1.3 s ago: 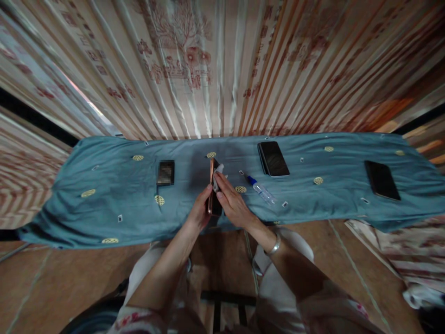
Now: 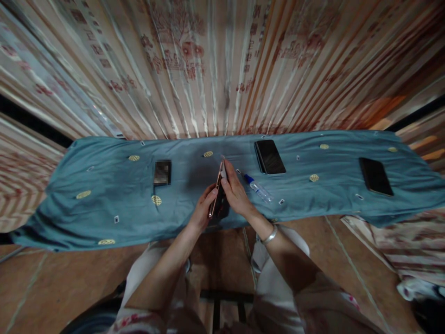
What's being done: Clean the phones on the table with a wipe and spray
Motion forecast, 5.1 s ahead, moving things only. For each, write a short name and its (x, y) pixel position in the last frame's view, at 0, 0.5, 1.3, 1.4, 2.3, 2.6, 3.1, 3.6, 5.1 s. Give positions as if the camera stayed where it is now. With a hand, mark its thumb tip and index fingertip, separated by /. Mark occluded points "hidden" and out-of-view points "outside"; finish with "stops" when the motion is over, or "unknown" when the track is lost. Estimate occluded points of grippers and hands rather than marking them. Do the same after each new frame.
rose-gold flip phone: (218, 191) (209, 185) (216, 198) (216, 197) (208, 186) (204, 179) (201, 178) stops
light grey wipe cloth: (224, 170) (215, 178) (217, 172) (219, 170) (211, 180) (207, 192) (206, 190) (205, 196) (214, 198)
left hand: (219, 189)/(220, 184) (207, 181)/(212, 182) (217, 187)/(217, 184) (220, 188)/(220, 184) (208, 182)/(213, 179) (204, 180)/(208, 176) (201, 178)/(197, 171) (195, 177)/(209, 177) (194, 174)/(203, 174)
right hand: (222, 179)/(223, 159) (214, 189)/(213, 171) (217, 189)/(210, 173) (220, 184)/(213, 169) (212, 195)/(208, 175) (208, 203)/(203, 181) (210, 203)/(202, 183) (209, 211)/(201, 189) (219, 198)/(208, 191)

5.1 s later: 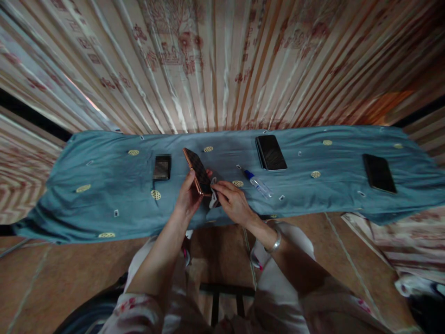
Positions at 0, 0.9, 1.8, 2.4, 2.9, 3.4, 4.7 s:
rose-gold flip phone: (199, 173) (199, 175) (200, 175) (202, 175) (206, 177) (203, 174) (228, 189)
light grey wipe cloth: (213, 193) (210, 184) (211, 186) (212, 183) (208, 182) (209, 186) (222, 161)
left hand: (193, 169)/(203, 168) (195, 170)/(203, 170) (194, 172)/(206, 172) (197, 171)/(207, 171) (203, 175)/(207, 176) (197, 171)/(208, 172) (234, 194)/(224, 177)
right hand: (218, 193)/(207, 186) (212, 195)/(205, 186) (220, 194)/(209, 193) (222, 193)/(210, 190) (217, 191)/(206, 188) (219, 194)/(209, 194) (229, 176)/(222, 158)

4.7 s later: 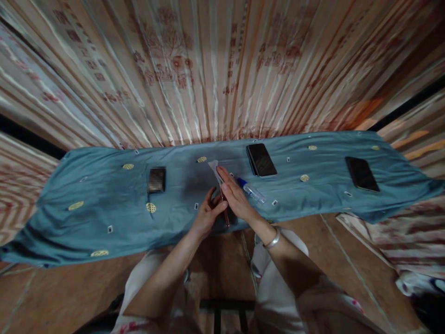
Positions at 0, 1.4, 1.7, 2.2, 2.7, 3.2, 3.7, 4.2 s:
rose-gold flip phone: (222, 198) (215, 193) (205, 188) (215, 193) (201, 186) (213, 188) (206, 181) (223, 192)
light grey wipe cloth: (216, 171) (216, 185) (206, 184) (208, 166) (207, 162) (206, 159) (211, 160) (216, 162)
left hand: (229, 203)/(219, 186) (217, 192)/(213, 182) (206, 186)/(205, 179) (217, 194)/(208, 183) (203, 184)/(195, 177) (216, 188)/(208, 178) (208, 181)/(198, 171) (227, 191)/(216, 179)
right hand: (222, 185)/(215, 168) (217, 183)/(210, 172) (214, 192)/(202, 180) (215, 176)/(208, 165) (209, 184)/(199, 174) (217, 169)/(209, 160) (214, 173)/(203, 168) (228, 171)/(219, 160)

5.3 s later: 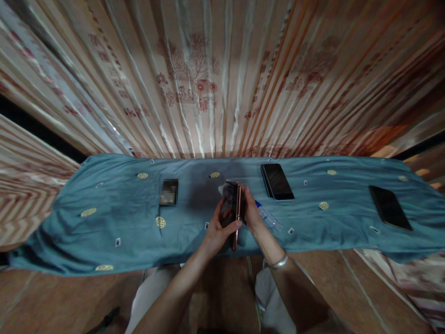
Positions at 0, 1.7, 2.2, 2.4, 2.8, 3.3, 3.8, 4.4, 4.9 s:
rose-gold flip phone: (237, 214) (219, 207) (204, 202) (204, 203) (205, 195) (198, 198) (211, 202) (197, 200) (218, 207)
light grey wipe cloth: (227, 191) hidden (224, 238) (220, 227) (212, 205) (212, 210) (226, 201) (221, 221) (234, 202)
left hand: (242, 220)/(227, 197) (206, 194)/(222, 194) (189, 194)/(210, 188) (188, 195)/(206, 189) (209, 194)/(197, 185) (192, 189)/(190, 183) (197, 194)/(215, 189) (183, 192)/(204, 187) (206, 197)/(224, 194)
right hand: (245, 185)/(230, 182) (228, 200)/(219, 206) (230, 210)/(221, 226) unknown

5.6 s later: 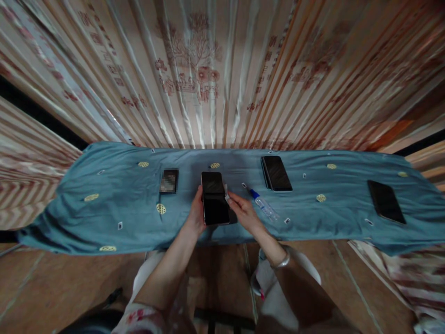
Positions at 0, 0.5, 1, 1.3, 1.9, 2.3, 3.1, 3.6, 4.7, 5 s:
rose-gold flip phone: (215, 197) (220, 203) (228, 217) (230, 217) (227, 212) (218, 207) (200, 197) (211, 200) (208, 202) (219, 201)
light grey wipe cloth: (227, 194) (219, 191) (226, 187) (235, 187) (243, 195) (234, 209) (228, 215) (228, 214) (219, 211) (236, 200)
left hand: (204, 186)/(222, 184) (204, 190)/(223, 187) (228, 202)/(236, 202) (233, 205)/(239, 205) (218, 199)/(234, 201) (207, 196)/(225, 195) (182, 188)/(204, 181) (198, 191)/(217, 186) (198, 192)/(212, 188) (206, 194)/(221, 195)
right hand: (227, 200)/(222, 192) (228, 206)/(218, 192) (234, 196)/(221, 187) (243, 195)/(231, 186) (242, 192)/(241, 189) (230, 191)/(223, 197) (230, 212)/(227, 218) (225, 223)/(222, 204) (220, 223)/(214, 206) (234, 209)/(231, 195)

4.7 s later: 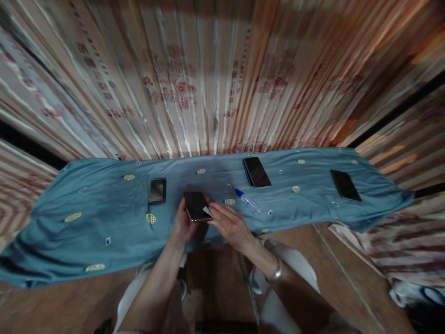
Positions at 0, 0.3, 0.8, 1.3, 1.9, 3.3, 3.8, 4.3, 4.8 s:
rose-gold flip phone: (197, 206) (207, 203) (214, 206) (217, 209) (221, 213) (217, 210) (236, 199) (256, 165) (254, 164)
light grey wipe cloth: (208, 212) (223, 199) hidden hidden hidden (229, 217) (249, 206) hidden hidden
left hand: (188, 198)/(200, 193) (195, 199)/(210, 197) (202, 200)/(215, 199) (203, 200)/(221, 199) (207, 201)/(227, 204) (216, 207)/(216, 204) (216, 202)/(222, 202) (209, 201)/(214, 198) (208, 202)/(214, 199)
right hand: (210, 222)/(203, 207) (221, 208)/(218, 195) (225, 201)/(230, 184) (231, 197)/(233, 184) (241, 193)/(237, 191) (219, 228)/(219, 194) (235, 213)/(239, 192) (253, 171)/(267, 165) (247, 169)/(265, 164)

